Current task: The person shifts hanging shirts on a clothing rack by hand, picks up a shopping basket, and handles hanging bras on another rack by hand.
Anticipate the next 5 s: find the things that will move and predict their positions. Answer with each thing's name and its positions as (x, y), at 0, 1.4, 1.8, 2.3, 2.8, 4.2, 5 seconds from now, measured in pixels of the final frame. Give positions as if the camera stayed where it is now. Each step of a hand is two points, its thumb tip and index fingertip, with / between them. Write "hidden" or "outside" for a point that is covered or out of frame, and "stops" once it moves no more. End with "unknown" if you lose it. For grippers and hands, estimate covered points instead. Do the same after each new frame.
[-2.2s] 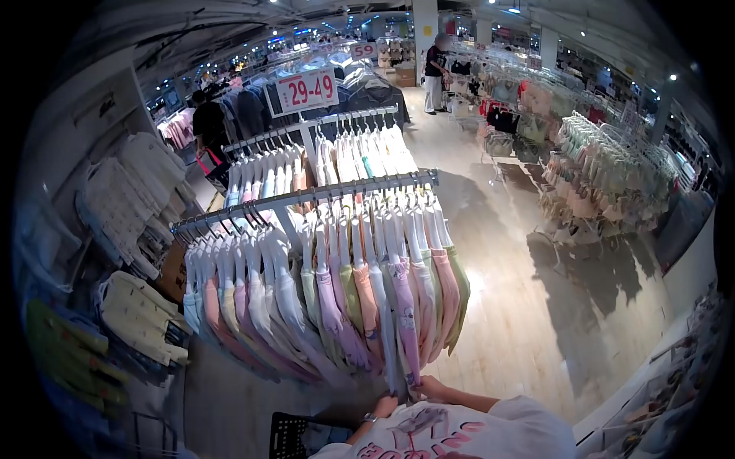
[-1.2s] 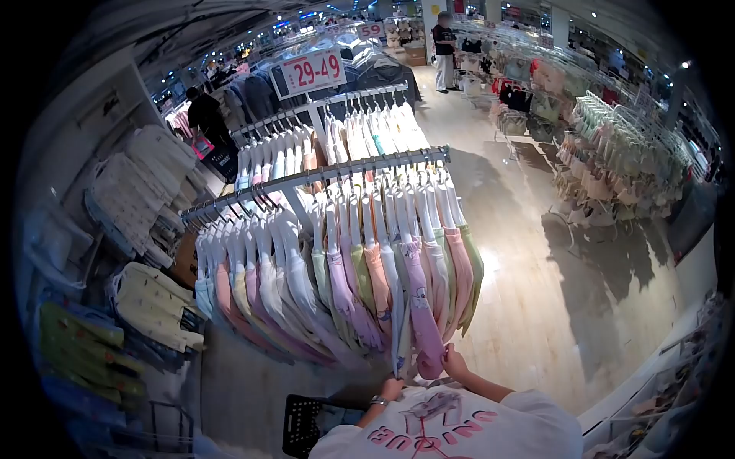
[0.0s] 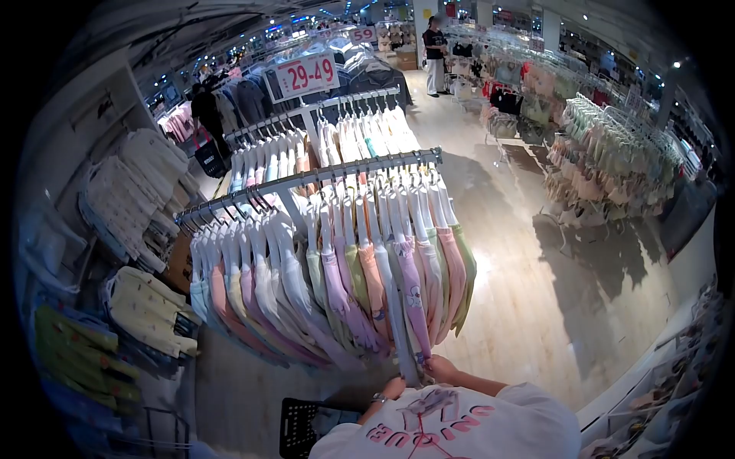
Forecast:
left hand: (405, 379)/(403, 382) (409, 369)/(410, 368) (413, 353)/(411, 343) (401, 352)/(395, 347) (402, 340)/(395, 336) (396, 367)/(395, 370) (423, 367)/(417, 369)

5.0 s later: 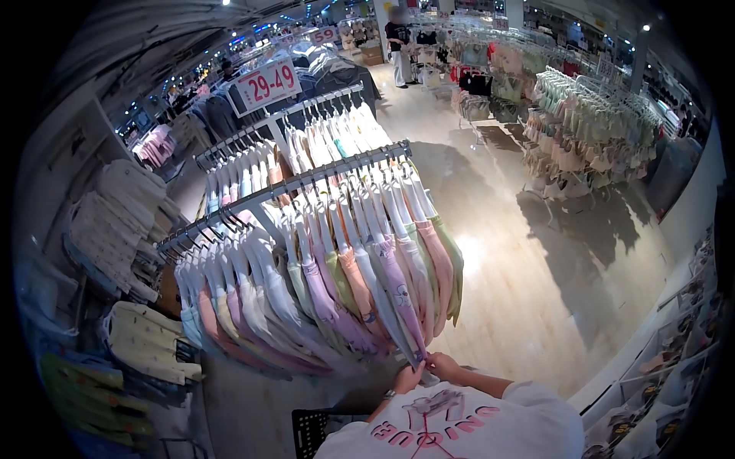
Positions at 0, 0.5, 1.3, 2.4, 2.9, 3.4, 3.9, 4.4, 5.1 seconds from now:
left hand: (423, 363)/(418, 366) (420, 358)/(413, 365) (394, 357)/(391, 360) (407, 368)/(402, 369) (418, 371)/(411, 371) (419, 370)/(418, 372) (387, 369)/(385, 370) (418, 370)/(413, 373) (419, 366)/(414, 367)

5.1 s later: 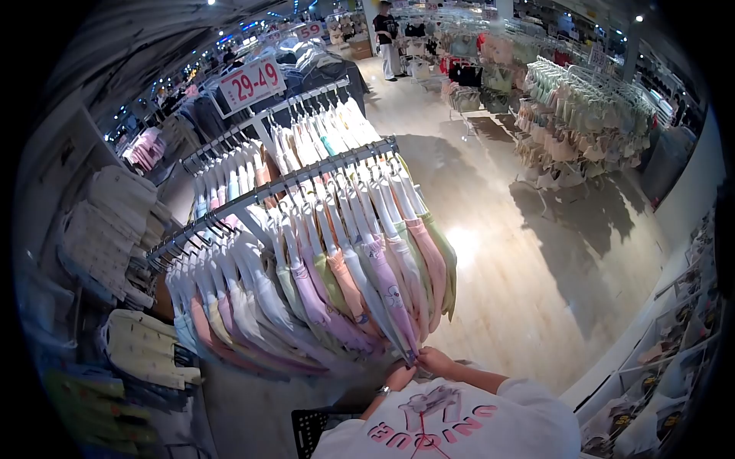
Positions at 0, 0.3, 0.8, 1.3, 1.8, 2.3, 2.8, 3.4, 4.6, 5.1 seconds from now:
left hand: (415, 364)/(410, 365) (412, 366)/(407, 367) (402, 370)/(397, 363) (409, 366)/(400, 357) (412, 345)/(399, 348) (411, 348)/(402, 351) (417, 351)/(410, 349) (409, 367)/(405, 367) (407, 379)/(406, 377) (406, 374)/(404, 374)

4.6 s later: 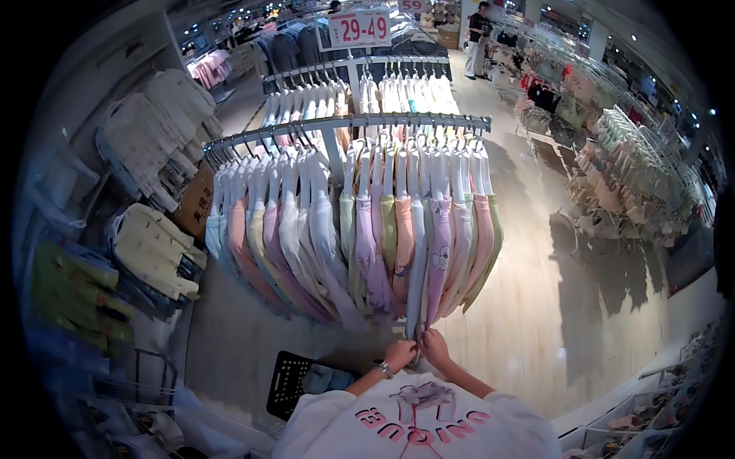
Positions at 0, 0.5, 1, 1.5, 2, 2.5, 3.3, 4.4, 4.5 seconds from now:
lilac shirt with cartoon print: (440, 254) (439, 251) (428, 249) (426, 248) (432, 251) (443, 246) (439, 260) stops
black shopping basket with pink handle: (307, 386) (307, 386) (307, 386) (307, 386) (307, 386) (307, 386) (310, 407) (378, 406) (381, 405)
left hand: (416, 348)/(415, 346) (416, 343)/(414, 343) (422, 316)/(414, 319) (422, 310)/(412, 312) (431, 309)/(420, 308) (407, 344)/(404, 346) (355, 424)/(351, 425) outside outside
right hand: (420, 340)/(425, 338) (421, 337)/(426, 336) (426, 311)/(426, 310) (443, 300)/(440, 298) (447, 305)/(443, 301) (414, 339)/(414, 334) (356, 421)/(353, 413) outside/(397, 452) (397, 458)/(395, 451)

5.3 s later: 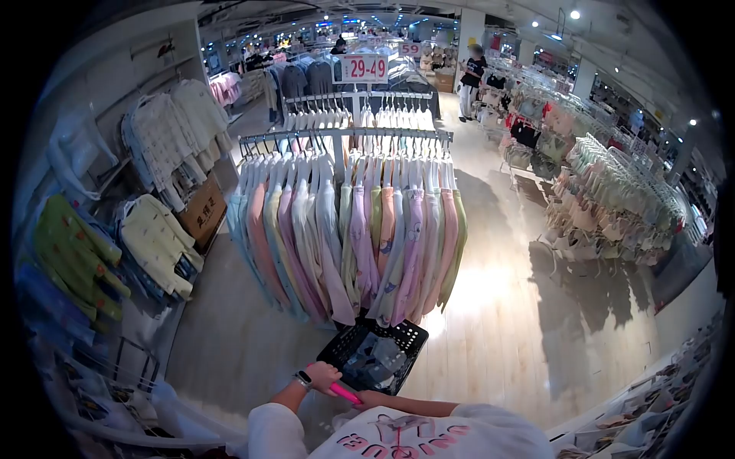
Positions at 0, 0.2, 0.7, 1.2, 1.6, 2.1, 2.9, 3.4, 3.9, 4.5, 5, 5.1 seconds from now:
black shopping basket with pink handle: (373, 357) (375, 352) (373, 348) (381, 352) (398, 356) (435, 358) (535, 341) (573, 322) (600, 302) (623, 295) (630, 281) (631, 278)
left hand: (337, 395)/(334, 378) (333, 383)/(334, 366) (335, 377)/(333, 362) (318, 367)/(326, 352) (335, 350)/(347, 337) (389, 345)/(402, 332) (514, 347)/(519, 333) (569, 330)/(566, 319) (601, 315)/(599, 307) (628, 309)/(624, 302) (637, 292)/(633, 287) (638, 287)/(634, 281)
right hand: (352, 409)/(356, 403) (349, 396)/(354, 391) (349, 392)/(356, 389) (323, 388)/(332, 385) (338, 373)/(345, 370) (391, 365)/(396, 362) (520, 358)/(522, 358) (567, 340)/(567, 341) (605, 311)/(602, 319) (628, 305)/(625, 311) (637, 288)/(634, 295) (637, 283)/(635, 290)

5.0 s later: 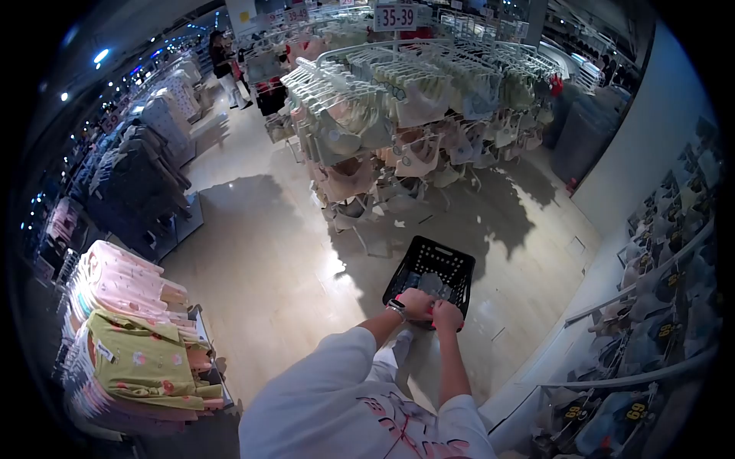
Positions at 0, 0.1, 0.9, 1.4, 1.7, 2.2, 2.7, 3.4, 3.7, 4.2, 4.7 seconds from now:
black shopping basket with pink handle: (431, 279) (436, 265) (470, 197) (502, 176) (513, 165) (513, 148) (513, 143) (511, 146) (505, 145) (496, 151) (495, 143)
left hand: (436, 318)/(427, 305) (439, 301)/(429, 289) (473, 218)/(466, 211) (496, 190)/(487, 185) (507, 177)/(499, 173) (515, 164)/(508, 161) (520, 159)/(515, 158) (529, 165)/(525, 162) (523, 162)/(520, 161) (509, 160)/(509, 160) (501, 147)/(500, 144)
right hand: (441, 300)/(442, 310) (444, 284)/(445, 294) (478, 210)/(479, 222) (497, 180)/(499, 196) (506, 167)/(508, 183) (515, 157)/(517, 170) (519, 154)/(521, 166) (530, 160)/(533, 167) (530, 158)/(533, 165) (524, 165)/(529, 171) (515, 162)/(520, 170)

